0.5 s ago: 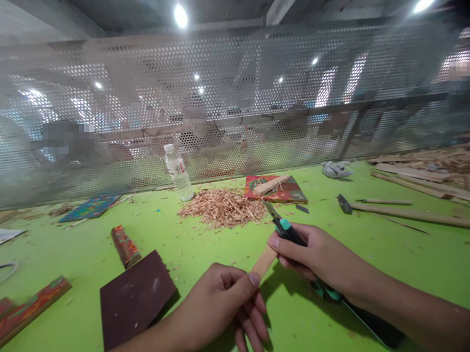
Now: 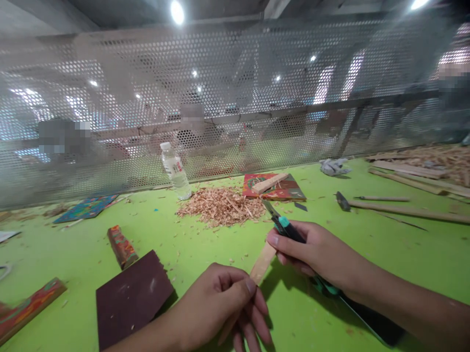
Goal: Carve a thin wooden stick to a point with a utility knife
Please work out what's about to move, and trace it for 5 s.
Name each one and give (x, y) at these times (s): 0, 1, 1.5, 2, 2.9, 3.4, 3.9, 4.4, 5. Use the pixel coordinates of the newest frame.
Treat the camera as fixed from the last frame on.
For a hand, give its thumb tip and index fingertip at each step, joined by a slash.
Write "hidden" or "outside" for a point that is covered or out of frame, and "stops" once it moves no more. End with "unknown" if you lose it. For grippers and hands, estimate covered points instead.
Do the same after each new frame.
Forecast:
thin wooden stick: (258, 271) (241, 261) (240, 255) (241, 259) (243, 263) (243, 266) (247, 268) (242, 265) (242, 264)
black and teal utility knife: (292, 234) (272, 258) (272, 250) (281, 235) (289, 220) (272, 260) (291, 211) (273, 256) (274, 258)
left hand: (267, 280)/(263, 317) (243, 262)/(253, 280) (244, 262)/(249, 282) (243, 261)/(251, 280) (252, 265)/(254, 287) (251, 265)/(257, 283) (253, 268)/(255, 290) (251, 263)/(254, 281) (249, 264)/(254, 283)
right hand: (260, 237)/(272, 248) (261, 268)/(263, 262) (265, 252)/(266, 243) (269, 242)/(268, 234) (279, 219)/(277, 214) (261, 267)/(263, 259) (278, 220)/(278, 219) (261, 265)/(266, 262) (262, 267)/(268, 264)

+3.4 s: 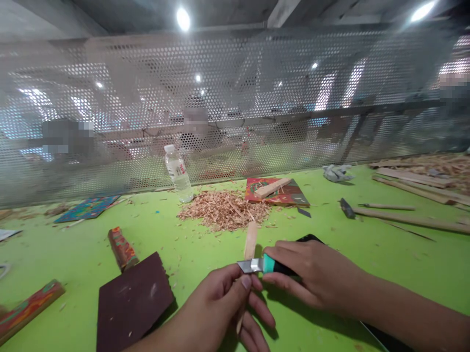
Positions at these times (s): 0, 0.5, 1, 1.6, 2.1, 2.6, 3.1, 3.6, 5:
black and teal utility knife: (277, 267) (296, 217) (278, 264) (279, 265) (300, 218) (274, 268) (278, 266) (274, 256) (276, 242)
right hand: (265, 275)/(267, 266) (283, 226)/(283, 224) (266, 273)/(270, 269) (267, 275)/(273, 271) (289, 216)/(287, 212) (262, 277)/(268, 274) (266, 275)/(271, 273) (265, 265)/(266, 256) (268, 243)/(272, 242)

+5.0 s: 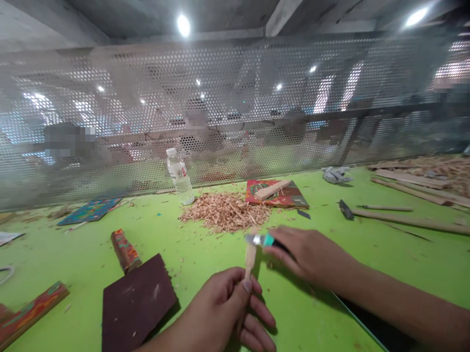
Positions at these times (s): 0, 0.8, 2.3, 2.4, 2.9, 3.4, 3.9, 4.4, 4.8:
thin wooden stick: (248, 273) (248, 272) (261, 283) (260, 283) (264, 293) (267, 300) (262, 297) (256, 288) (251, 277)
black and teal utility knife: (276, 243) (275, 266) (297, 241) (297, 240) (296, 240) (296, 243) (303, 246) (290, 275) (290, 276)
left hand: (261, 273)/(259, 294) (259, 271)/(261, 288) (264, 275)/(273, 330) (263, 276)/(279, 322) (268, 308)/(285, 330) (283, 326)/(295, 342) (277, 309)/(279, 307) (279, 303)/(278, 301) (261, 279)/(269, 297)
right hand: (268, 244)/(273, 243) (264, 277)/(270, 274) (268, 250)/(277, 257) (270, 248)/(276, 254) (273, 242)/(264, 245) (272, 245)/(262, 249) (285, 247)/(276, 239) (277, 283)/(283, 294) (276, 284)/(275, 287)

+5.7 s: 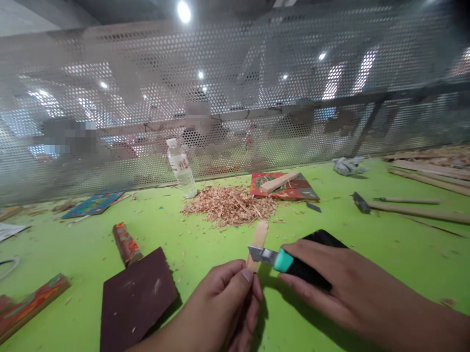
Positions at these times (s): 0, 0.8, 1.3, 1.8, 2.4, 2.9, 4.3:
thin wooden stick: (252, 267) (272, 284) (262, 276) (257, 278) (257, 277) (261, 280) (253, 270)
black and teal utility knife: (294, 266) (312, 244) (314, 232) (293, 275) (296, 276) (297, 236) (300, 236)
left hand: (258, 265)/(260, 289) (275, 278)/(265, 336) (273, 275)/(271, 307) (269, 279)/(277, 292) (271, 281)/(277, 298) (275, 283)/(273, 305) (268, 271)/(266, 288)
right hand: (279, 277)/(280, 275) (279, 253)/(290, 266) (287, 236)/(296, 239) (278, 287)/(283, 285) (282, 286)/(285, 285) (291, 239)/(290, 240) (286, 243)/(291, 242)

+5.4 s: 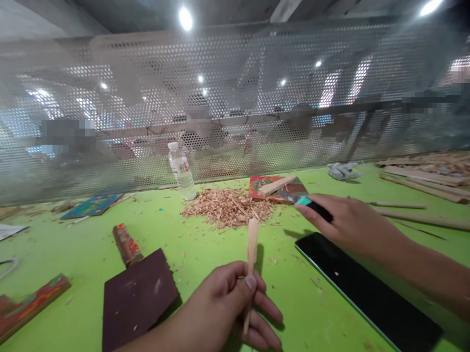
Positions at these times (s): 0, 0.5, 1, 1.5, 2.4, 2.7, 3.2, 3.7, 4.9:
thin wooden stick: (250, 270) (251, 272) (249, 265) (252, 270) (250, 269) (251, 270) (254, 274) (252, 270) (265, 285)
black and teal utility knife: (311, 205) (284, 267) (279, 253) (295, 225) (290, 251) (287, 254) (296, 233) (284, 257) (290, 251)
left hand: (265, 272)/(262, 295) (269, 270)/(266, 289) (262, 263)/(263, 285) (269, 271)/(264, 292) (266, 271)/(262, 289) (264, 273)/(261, 293) (266, 278)/(264, 296) (265, 273)/(261, 294) (277, 287)/(281, 314)
right hand: (296, 206)/(297, 202) (272, 277)/(280, 274) (268, 263)/(271, 255) (283, 229)/(288, 230) (277, 257)/(287, 258) (273, 260)/(281, 257) (281, 238)/(289, 241) (269, 269)/(278, 263) (264, 261)/(269, 263)

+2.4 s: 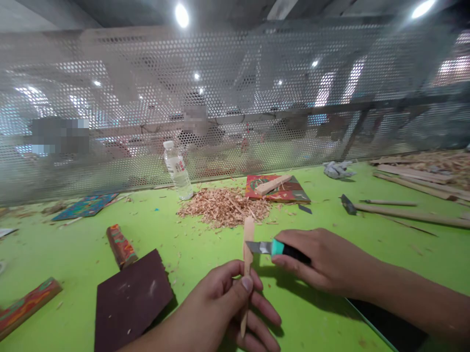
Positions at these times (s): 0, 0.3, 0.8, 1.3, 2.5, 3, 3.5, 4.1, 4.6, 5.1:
thin wooden stick: (247, 270) (248, 270) (251, 274) (249, 271) (262, 286) (271, 289) (274, 274) (280, 291) (281, 287) (277, 281)
black and teal utility knife: (286, 251) (284, 254) (293, 232) (281, 257) (287, 251) (296, 251) (313, 258) (316, 290) (321, 300) (319, 297)
left hand: (262, 272)/(259, 289) (260, 274)/(257, 294) (262, 279)/(261, 296) (262, 273)/(257, 294) (273, 288)/(277, 315) (288, 289)/(287, 303) (302, 277)/(284, 301) (302, 296)/(297, 314) (314, 299)/(303, 323) (300, 284)/(298, 315)
right hand: (274, 258)/(283, 257) (270, 261)/(278, 257) (278, 238)/(286, 241) (266, 269)/(275, 263) (261, 261)/(266, 264) (268, 260)/(275, 265) (297, 263)/(300, 269) (307, 301)/(304, 297) (312, 316)/(311, 312) (311, 312)/(302, 303)

